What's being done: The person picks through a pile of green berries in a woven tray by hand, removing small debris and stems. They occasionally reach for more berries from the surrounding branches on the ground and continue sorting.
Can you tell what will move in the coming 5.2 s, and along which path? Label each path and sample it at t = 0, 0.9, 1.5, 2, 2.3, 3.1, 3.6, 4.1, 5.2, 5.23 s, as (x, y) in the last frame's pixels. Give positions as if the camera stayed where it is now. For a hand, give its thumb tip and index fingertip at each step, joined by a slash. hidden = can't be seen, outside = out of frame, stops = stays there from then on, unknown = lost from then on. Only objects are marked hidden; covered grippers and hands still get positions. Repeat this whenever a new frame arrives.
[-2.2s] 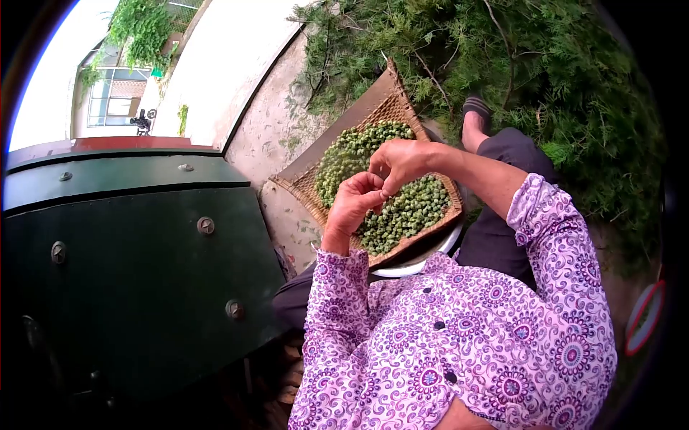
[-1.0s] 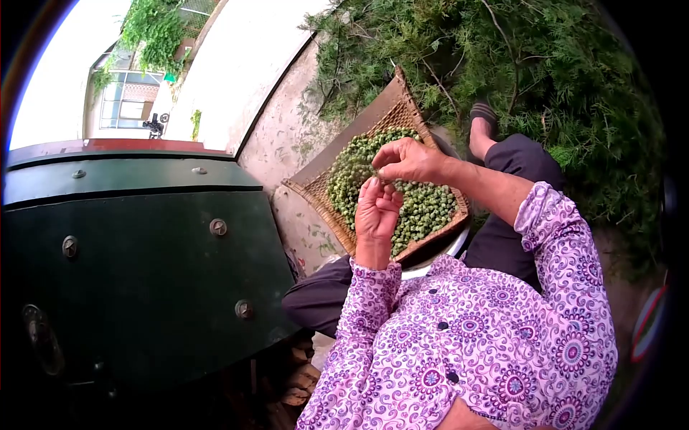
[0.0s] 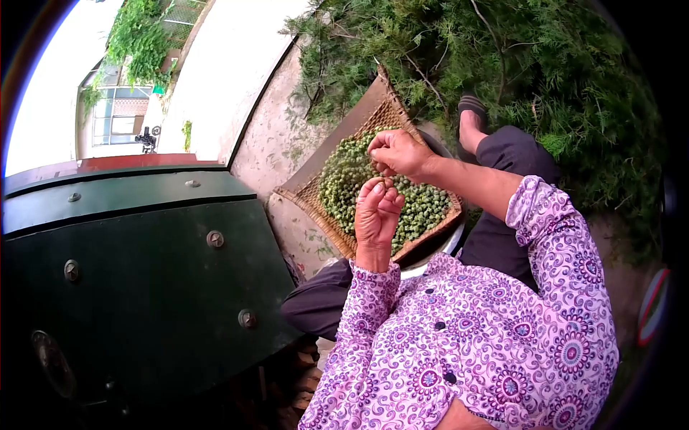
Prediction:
small green berry: hidden hidden (383, 187) (357, 200) (351, 218) hidden hidden hidden hidden hidden
left hand: (379, 188)/(378, 177) (409, 196)/(409, 190) (382, 187)/(382, 187) (356, 201)/(355, 200) (348, 219)/(349, 218) (357, 197)/(352, 198) (266, 224)/(268, 220) (231, 231)/(235, 228) (318, 215)/(323, 213) (319, 216)/(323, 214)
right hand: (373, 154)/(370, 156) (412, 43)/(420, 38) (383, 136)/(377, 112) (363, 204)/(360, 200) (372, 176)/(371, 176) (375, 122)/(373, 139) (404, 148)/(407, 145) (385, 194)/(378, 190) (326, 215)/(325, 215) (327, 216)/(326, 215)

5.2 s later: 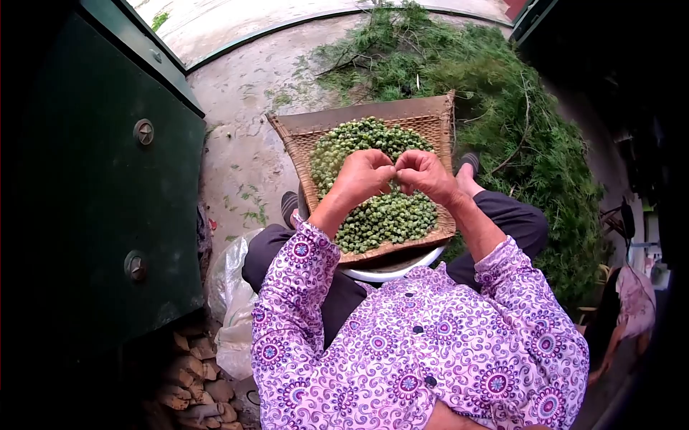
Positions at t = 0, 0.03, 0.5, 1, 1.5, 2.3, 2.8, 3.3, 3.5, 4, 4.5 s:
left hand: (393, 169)/(391, 170) (393, 171)/(392, 171) (376, 201)/(380, 193) (327, 126)/(331, 120) (311, 126)/(316, 122) (322, 124)/(325, 121) (334, 129)/(338, 126) (329, 130)/(332, 126) (334, 129)/(336, 127) (336, 131)/(336, 128) (348, 139)/(349, 137)
right hand: (400, 174)/(397, 173) (401, 175)/(398, 175) (470, 158)/(468, 152) (405, 172)/(403, 163) (405, 173)/(404, 169) (379, 174)/(381, 174) (367, 171)/(362, 169) (371, 165)/(373, 166) (388, 175)/(391, 176) (376, 189)/(377, 185) (393, 189)/(398, 190)

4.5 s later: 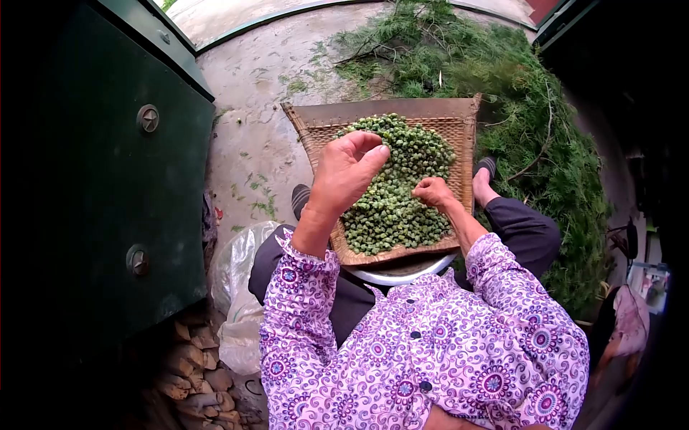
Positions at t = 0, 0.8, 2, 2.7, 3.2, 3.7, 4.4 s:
left hand: (384, 148)/(383, 144) (401, 160)/(396, 153) (406, 172)/(406, 160) (384, 173)/(383, 163) (380, 164)/(381, 157) (393, 155)/(395, 147) (390, 156)/(394, 149)
right hand: (413, 192)/(417, 193) (417, 184)/(416, 184) (426, 196)/(428, 191) (423, 191)/(423, 194) (493, 178)/(488, 179) (439, 199)/(449, 207) (380, 174)/(400, 161)

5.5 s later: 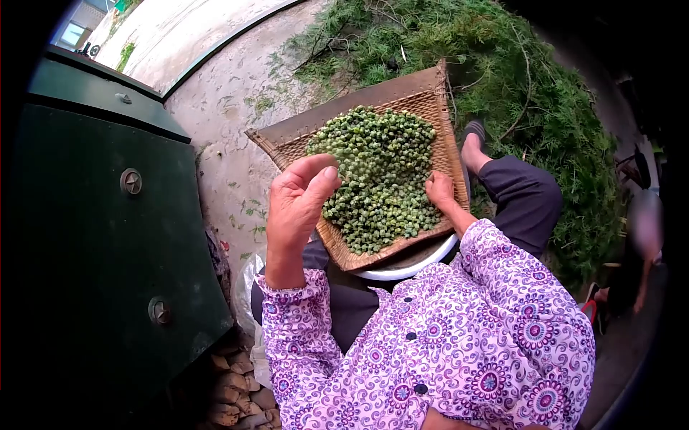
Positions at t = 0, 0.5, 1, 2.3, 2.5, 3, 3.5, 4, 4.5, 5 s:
small green berry: hidden hidden hidden hidden hidden hidden (525, 200) (573, 124) hidden hidden
left hand: (330, 168)/(334, 158) (334, 178)/(337, 167) (345, 177)/(347, 166) (367, 198)/(364, 194) (373, 216)/(370, 212) (390, 218)/(388, 217) (415, 215)/(410, 212) (364, 230)/(360, 226) (372, 194)/(373, 188) (362, 188)/(359, 188)
right hand: (430, 180)/(432, 182) (418, 184)/(423, 181) (428, 185)/(430, 185) (479, 168)/(478, 169) (556, 146)/(557, 148) (541, 199)/(541, 199) (526, 202)/(525, 201) (578, 129)/(572, 117) (506, 126)/(512, 121) (513, 121)/(516, 119)

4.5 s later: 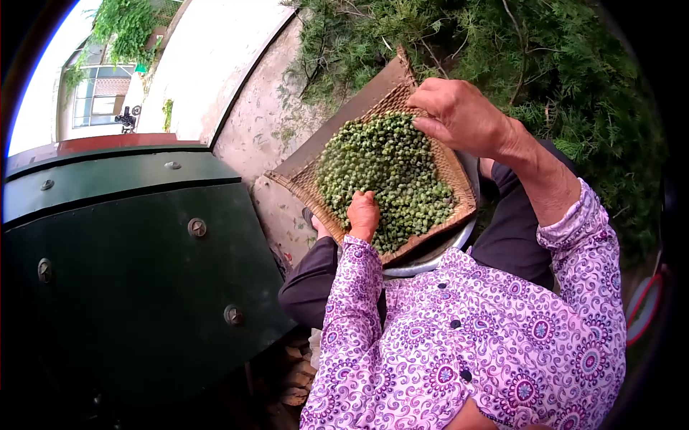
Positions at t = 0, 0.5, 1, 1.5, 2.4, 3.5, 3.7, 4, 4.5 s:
small green berry: hidden hidden hidden hidden (347, 202) (365, 182) (372, 177) hidden hidden
left hand: (372, 202)/(374, 196) (361, 199)/(359, 199) (384, 187)/(387, 185) (384, 192)/(384, 192) (342, 205)/(344, 197) (365, 183)/(363, 187) (369, 179)/(367, 181) (333, 192)/(331, 195) (368, 199)/(361, 194)
right hand: (421, 120)/(429, 111) (428, 111)/(435, 104) (430, 111)/(432, 108) (424, 116)/(425, 112) (411, 160)/(407, 161) (395, 182)/(383, 159) (379, 184)/(373, 173) (392, 179)/(385, 173) (390, 177)/(386, 165)

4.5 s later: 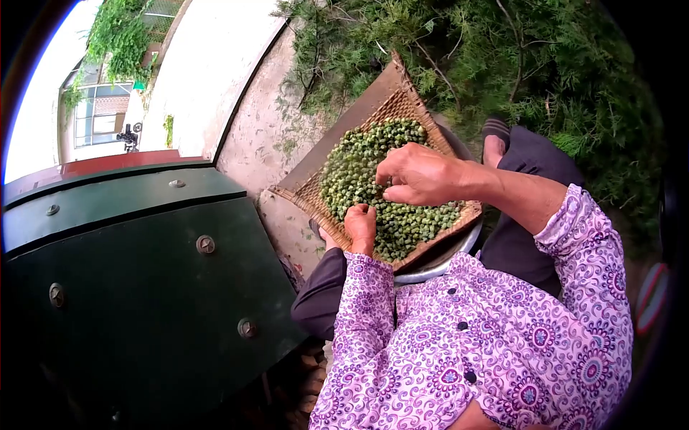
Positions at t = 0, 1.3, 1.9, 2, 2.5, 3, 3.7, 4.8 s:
left hand: (373, 208)/(367, 204) (384, 203)/(383, 209) (338, 226)/(337, 224) (346, 222)/(344, 223) (359, 211)/(357, 212) (350, 215)/(349, 217) (363, 209)/(360, 211) (359, 196)/(358, 202)
right hand: (391, 193)/(387, 181) (399, 214)/(395, 200) (402, 199)/(402, 189) (401, 203)/(402, 190) (401, 207)/(397, 193) (409, 201)/(410, 189) (411, 208)/(406, 195) (415, 202)/(413, 191)

